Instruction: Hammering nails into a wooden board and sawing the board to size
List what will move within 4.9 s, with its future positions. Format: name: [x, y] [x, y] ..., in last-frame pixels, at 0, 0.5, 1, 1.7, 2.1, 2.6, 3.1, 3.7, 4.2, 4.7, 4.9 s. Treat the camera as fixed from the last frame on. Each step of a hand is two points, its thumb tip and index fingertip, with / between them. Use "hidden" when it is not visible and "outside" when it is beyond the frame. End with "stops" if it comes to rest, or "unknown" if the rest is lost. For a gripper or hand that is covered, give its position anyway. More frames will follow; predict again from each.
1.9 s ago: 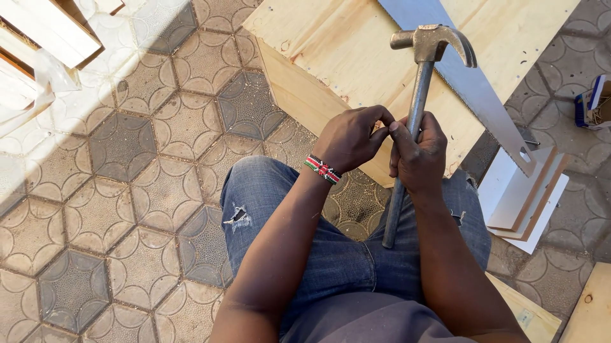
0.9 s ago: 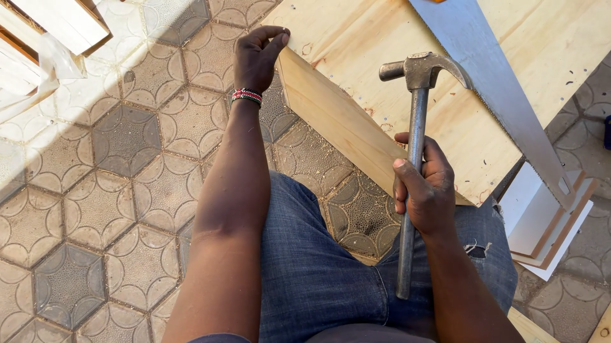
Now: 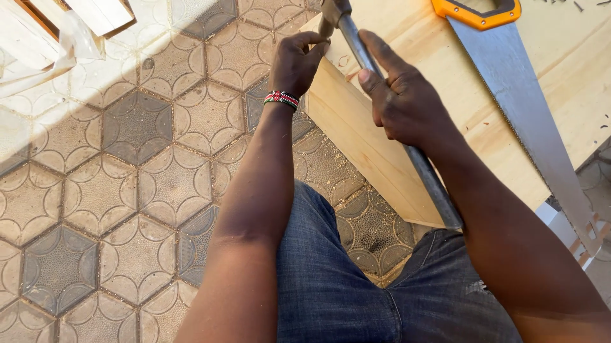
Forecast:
metal claw hammer: [380, 88] [387, 89] [391, 86] [368, 98] [391, 125] [456, 173] [453, 174] stops
left hand: [327, 42]/[327, 50] [328, 42]/[330, 47] [303, 50]/[315, 26] [303, 51]/[317, 26] [275, 48]/[277, 42] [281, 56]/[274, 50] [290, 54]/[291, 66] [288, 74]/[295, 79] [294, 48]/[299, 51] [280, 40]/[285, 27] [283, 32]/[287, 26]
right hand: [363, 71]/[362, 30] [367, 70]/[367, 27] [371, 60]/[372, 16] [359, 84]/[361, 43] [376, 123]/[377, 98] [437, 174]/[438, 153] stops

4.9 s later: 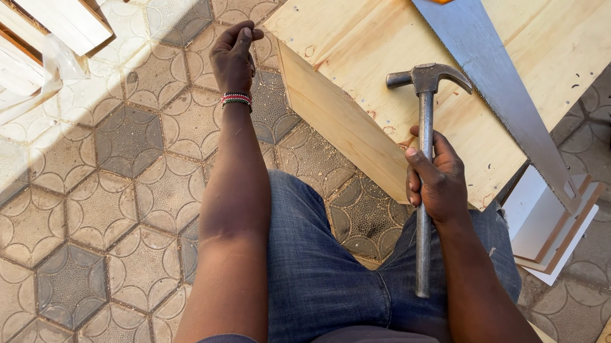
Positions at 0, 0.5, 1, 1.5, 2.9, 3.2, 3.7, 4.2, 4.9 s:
metal claw hammer: [425, 147] [425, 148] [419, 148] [382, 107] [357, 47] [335, 73] [323, 60] [317, 65] [327, 71]
left hand: [249, 29]/[252, 23] [250, 20]/[248, 20] [268, 17]/[272, 13] [279, 18]/[281, 14] [273, 20]/[277, 13] [268, 22]/[273, 13] [266, 25]/[274, 16] [267, 23]/[275, 15] [264, 28]/[272, 19]
right hand: [409, 150]/[409, 132] [408, 150]/[408, 134] [404, 151]/[403, 133] [368, 120]/[369, 95] outside/[337, 4] [315, 52]/[309, 12] [303, 53]/[295, 16] [301, 65]/[291, 21] [308, 58]/[299, 17]

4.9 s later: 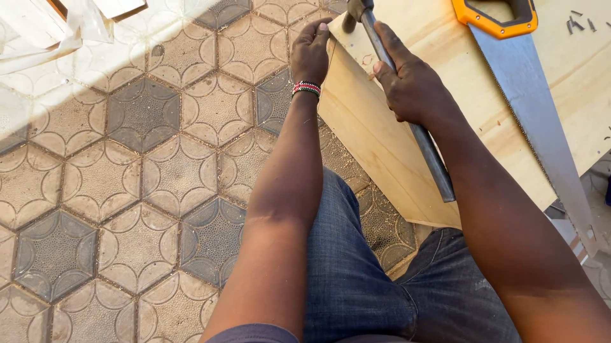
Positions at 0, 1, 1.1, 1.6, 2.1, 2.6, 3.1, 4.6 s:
metal claw hammer: [394, 78] [564, 262] [560, 268] [577, 273] outside outside outside outside
left hand: [322, 24]/[330, 18] [320, 19]/[314, 10] [353, 19]/[350, 9] [506, 126]/[503, 111] [547, 193]/[571, 189] [595, 171]/[598, 173] [569, 187]/[568, 190] [564, 201]/[564, 200]
right hand: [381, 63]/[377, 21] [547, 268]/[586, 236] [545, 274]/[585, 242] [561, 281]/[601, 252] [600, 312]/outside outside outside outside

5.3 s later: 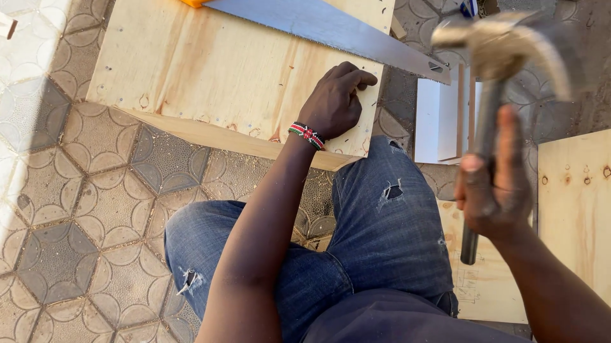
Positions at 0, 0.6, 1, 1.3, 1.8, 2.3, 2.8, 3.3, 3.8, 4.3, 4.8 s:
metal claw hammer: [487, 129] [436, 167] [432, 165] [439, 159] [432, 191] hidden hidden hidden hidden hidden hidden
hand saw with orange handle: [301, 19] [301, 19] [301, 19] [301, 19] [301, 19] [269, 4] outside hidden hidden outside outside
left hand: [350, 97]/[372, 84] [347, 103]/[374, 84] [347, 105]/[372, 84] [370, 98]/[359, 65] [375, 114]/[357, 75] [250, 27]/outside [214, 42]/[183, 46] outside outside outside outside
right hand: [462, 162]/[489, 113] [427, 165]/[423, 123] [421, 166]/[417, 122] [429, 167]/[433, 139] [410, 165]/[407, 151] [339, 137]/[336, 111] [275, 148]/[274, 81] [30, 84]/[112, 118] unknown

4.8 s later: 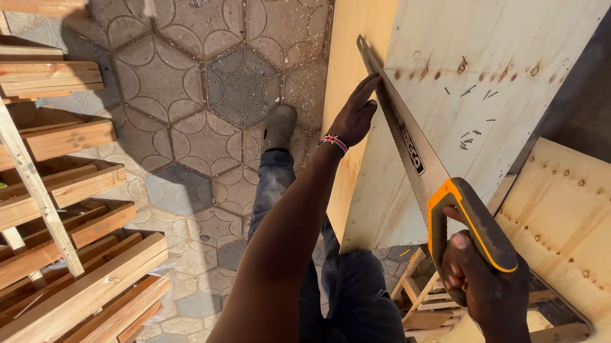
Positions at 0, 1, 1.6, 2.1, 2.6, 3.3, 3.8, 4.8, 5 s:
hand saw with orange handle: [422, 167] [411, 131] [396, 122] [404, 128] [404, 143] [405, 193] [394, 196] [382, 215] [381, 218]
left hand: [372, 102]/[381, 77] [354, 97]/[371, 60] [361, 104]/[369, 70] [359, 107]/[371, 76] [367, 121]/[369, 89] [355, 152]/[371, 124] [354, 158]/[366, 131] [340, 179]/[355, 155] [336, 180]/[355, 164]
right hand: [462, 236]/[448, 212] [444, 180]/[433, 164] [429, 163]/[420, 153] [434, 173]/[425, 160] [426, 191]/[418, 180] [427, 241]/[419, 229] [418, 245]/[409, 235] [396, 261]/[388, 252] [392, 266]/[384, 258]

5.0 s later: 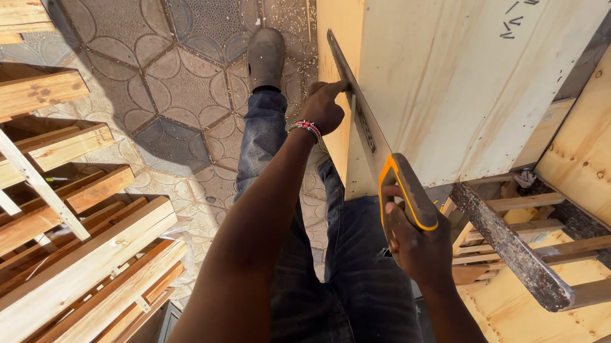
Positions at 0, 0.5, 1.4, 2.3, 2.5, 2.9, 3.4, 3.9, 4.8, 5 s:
hand saw with orange handle: [375, 143] [387, 179] [418, 245] [382, 212] [388, 220] [354, 175] [364, 179] [347, 166] [356, 192] [375, 216]
left hand: [326, 112]/[350, 89] [336, 110]/[345, 88] [346, 114]/[347, 114] [340, 141]/[334, 142] [342, 152]/[345, 153] [344, 148]/[345, 150] [345, 150]/[345, 152] [344, 147]/[343, 150] [330, 155]/[326, 148] [329, 160]/[328, 160]
right hand: [390, 205]/[379, 196] [411, 264]/[402, 254] [437, 317]/[425, 296] [400, 283]/[397, 261] [412, 298]/[408, 277] [375, 222]/[370, 214] [391, 228]/[385, 220] [369, 207]/[363, 197] [376, 232]/[373, 222] [402, 270]/[398, 252]

